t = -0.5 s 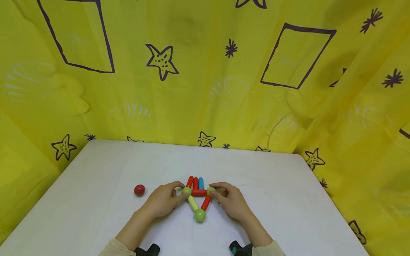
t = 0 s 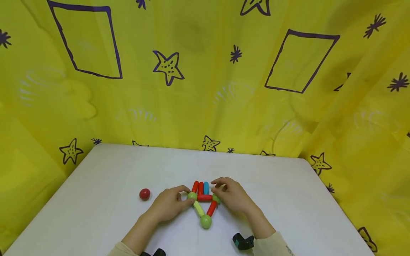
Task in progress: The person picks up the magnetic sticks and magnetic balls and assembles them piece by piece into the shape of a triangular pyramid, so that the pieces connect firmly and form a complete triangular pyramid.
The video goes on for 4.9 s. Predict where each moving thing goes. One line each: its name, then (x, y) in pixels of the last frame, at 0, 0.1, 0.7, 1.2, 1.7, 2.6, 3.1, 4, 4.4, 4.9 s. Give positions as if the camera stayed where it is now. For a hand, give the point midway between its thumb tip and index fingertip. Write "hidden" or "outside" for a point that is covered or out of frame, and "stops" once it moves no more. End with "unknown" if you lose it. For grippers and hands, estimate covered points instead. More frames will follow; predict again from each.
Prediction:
red magnetic stick: (195, 187) (195, 187) (195, 188) (194, 188) (197, 186) (197, 195) (197, 194) (199, 192) stops
blue magnetic stick: (206, 188) (206, 188) (206, 188) (206, 188) (206, 188) (206, 188) (206, 188) (215, 179) (217, 186) (216, 191)
right hand: (214, 188) (211, 186) (197, 188) (199, 188) (199, 188) (198, 194) (211, 183) (215, 183) (217, 189) (216, 196)

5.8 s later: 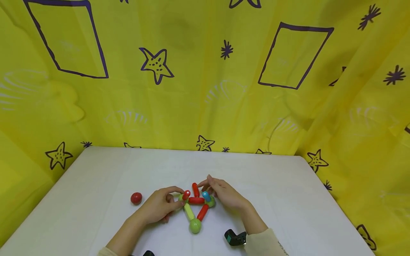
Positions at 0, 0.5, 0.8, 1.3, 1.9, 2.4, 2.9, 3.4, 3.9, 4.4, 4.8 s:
red magnetic stick: (195, 190) (199, 188) (203, 186) (207, 184) (214, 178) (208, 188) (198, 202) (195, 211) stops
right hand: (205, 183) (204, 184) (207, 187) (211, 187) (214, 176) (206, 187) (198, 202) (195, 211) (201, 198) (207, 201) (207, 202)

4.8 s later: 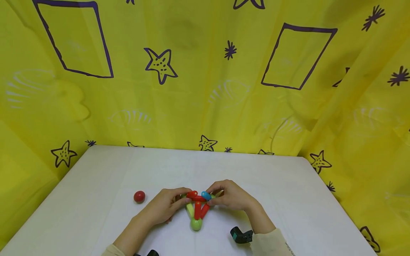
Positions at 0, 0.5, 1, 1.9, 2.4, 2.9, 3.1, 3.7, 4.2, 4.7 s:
red magnetic ball: (139, 197) (139, 197) (139, 197) (140, 196) (140, 196) (155, 189) (164, 186) (182, 187) (195, 192) (198, 193)
left hand: (196, 199) (195, 199) (195, 197) (160, 186) (149, 197) (162, 190) (171, 188) (190, 190) (202, 194) (206, 196)

